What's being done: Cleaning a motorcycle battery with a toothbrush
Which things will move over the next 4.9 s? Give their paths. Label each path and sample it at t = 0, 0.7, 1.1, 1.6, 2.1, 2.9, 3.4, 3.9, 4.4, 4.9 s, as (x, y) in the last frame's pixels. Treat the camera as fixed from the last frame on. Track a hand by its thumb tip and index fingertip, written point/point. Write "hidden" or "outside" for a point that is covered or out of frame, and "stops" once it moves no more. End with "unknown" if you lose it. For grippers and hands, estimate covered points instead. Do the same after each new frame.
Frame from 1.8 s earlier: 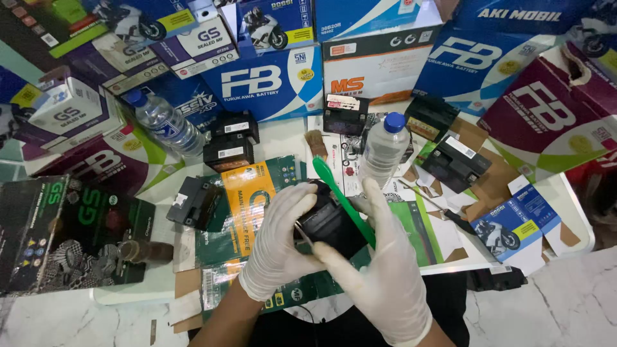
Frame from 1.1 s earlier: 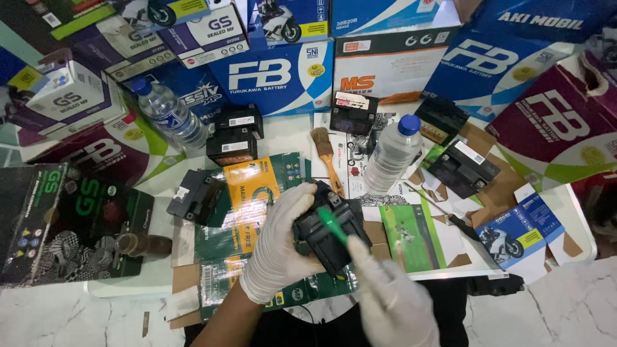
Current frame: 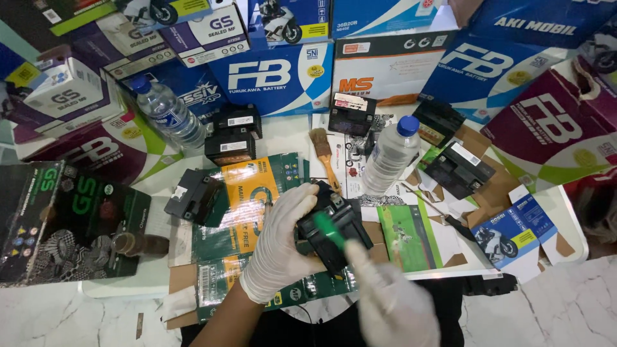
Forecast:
green toothbrush: (339, 241) (367, 233) (371, 235) (353, 244) (325, 263) (353, 257) (340, 254) (342, 268) (348, 286) (350, 286)
right hand: (360, 286)/(352, 246) (377, 267)/(378, 239) (384, 275)/(383, 240) (363, 281)/(363, 246) (346, 303)/(333, 272) (369, 293)/(363, 259) (354, 287)/(350, 259) (359, 297)/(352, 270) (366, 324)/(356, 294) (366, 326)/(356, 295)

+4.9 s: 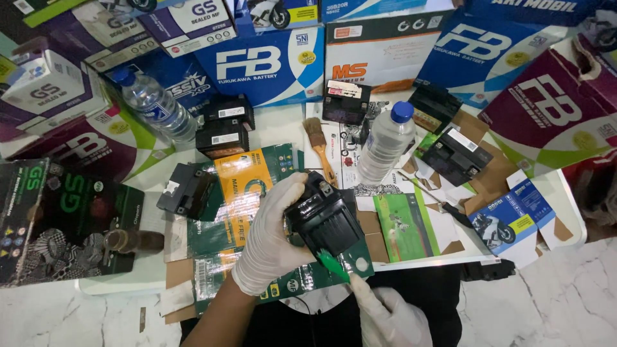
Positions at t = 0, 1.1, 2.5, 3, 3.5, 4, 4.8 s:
green toothbrush: (344, 276) (349, 271) (363, 266) (350, 258) (355, 227) (358, 232) (351, 216)
right hand: (361, 314)/(351, 285) (364, 312)/(356, 281) (373, 300)/(370, 277) (363, 292)/(359, 263) (367, 267)/(364, 230) (371, 263)/(371, 233) (365, 259)/(363, 222)

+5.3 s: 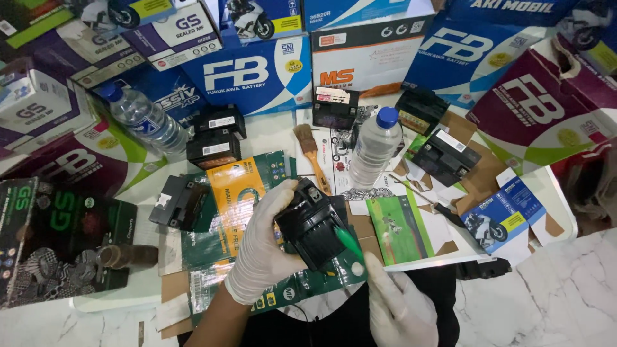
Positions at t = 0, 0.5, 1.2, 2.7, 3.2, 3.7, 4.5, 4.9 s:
black YTZ5S motorcycle battery: (312, 226) (315, 227) (315, 225) (315, 225) (317, 225) (316, 225) (317, 229) (302, 215)
green toothbrush: (360, 254) (327, 235) (305, 256) (316, 251) (301, 239) (304, 248) (349, 232) (365, 260)
left hand: (323, 254)/(292, 191) (321, 254)/(293, 193) (321, 261)/(295, 193) (322, 257)/(295, 194) (318, 255)/(296, 193) (320, 259)/(296, 197) (325, 254)/(297, 197) (320, 247)/(281, 174)
right hand: (370, 286)/(369, 261) (351, 276)/(337, 238) (330, 295)/(317, 261) (339, 291)/(326, 255) (329, 284)/(312, 245) (336, 287)/(315, 252) (361, 262)/(360, 234) (376, 292)/(374, 267)

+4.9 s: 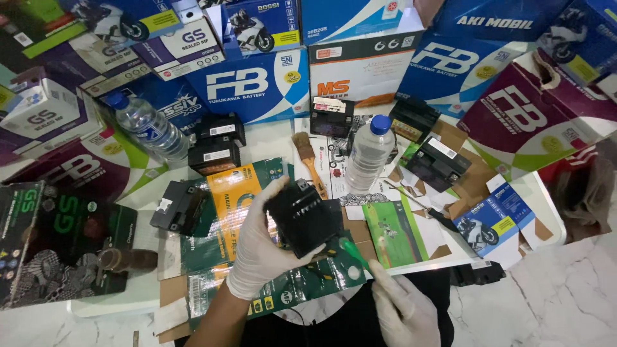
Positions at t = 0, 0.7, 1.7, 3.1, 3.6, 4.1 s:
black YTZ5S motorcycle battery: (303, 218) (284, 253) (285, 257) (301, 264) (290, 258) (284, 258)
green toothbrush: (363, 263) (319, 231) (335, 286) (332, 246) (335, 279) (336, 301)
left hand: (320, 249)/(283, 179) (235, 241)/(295, 198) (242, 234)/(310, 206) (301, 263)/(274, 247) (240, 223)/(312, 205) (241, 235)/(299, 214)
right hand: (374, 294)/(372, 269) (342, 262)/(332, 230) (367, 315)/(348, 289) (355, 281)/(347, 248) (361, 315)/(343, 284) (354, 309)/(354, 339)

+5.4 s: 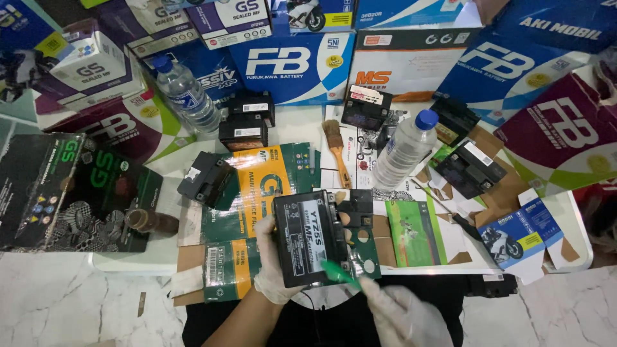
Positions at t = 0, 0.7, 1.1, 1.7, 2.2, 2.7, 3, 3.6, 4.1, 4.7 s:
black YTZ5S motorcycle battery: (310, 238) (313, 225) (309, 222) (309, 217) (310, 217) (309, 220) (310, 235) (316, 233) (331, 241) (330, 242)
green toothbrush: (351, 281) (330, 283) (341, 276) (328, 281) (352, 270) (351, 274) (344, 291) (352, 280) (334, 257) (334, 243)
left hand: (270, 215)/(329, 198) (327, 246)/(278, 210) (268, 214)/(292, 205) (278, 214)/(289, 204) (265, 204)/(279, 212) (271, 198)/(327, 170) (252, 203)/(337, 174) (261, 209)/(330, 182) (278, 210)/(307, 194) (293, 216)/(325, 211)
right hand: (375, 318)/(362, 287) (347, 322)/(338, 290) (349, 295)/(347, 305) (343, 295)/(347, 323) (367, 304)/(360, 272) (364, 301)/(364, 283) (361, 315)/(358, 292) (368, 314)/(362, 285) (358, 301)/(347, 268) (354, 280)/(351, 249)

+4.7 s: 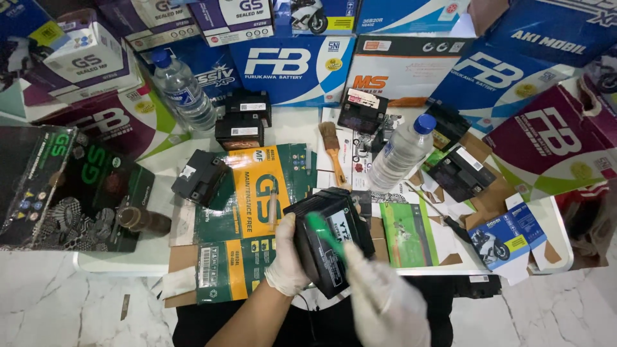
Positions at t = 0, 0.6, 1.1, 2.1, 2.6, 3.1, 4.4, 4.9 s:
black YTZ5S motorcycle battery: (328, 241) (322, 238) (319, 236) (317, 233) (318, 231) (313, 226) (318, 230) (325, 232)
green toothbrush: (334, 242) (329, 276) (330, 283) (324, 280) (329, 289) (330, 278) (327, 271) (351, 251)
left hand: (291, 214)/(322, 210) (282, 210)/(279, 190) (274, 204)/(295, 188) (312, 231)/(282, 195) (271, 199)/(306, 196) (260, 199)/(294, 202) (271, 204)/(310, 195) (309, 229)/(326, 179)
right hand: (354, 279)/(352, 247) (356, 318)/(342, 285) (363, 319)/(345, 290) (363, 316)/(348, 300) (371, 322)/(359, 323) (355, 318)/(344, 286) (349, 308)/(339, 276) (361, 287)/(360, 256)

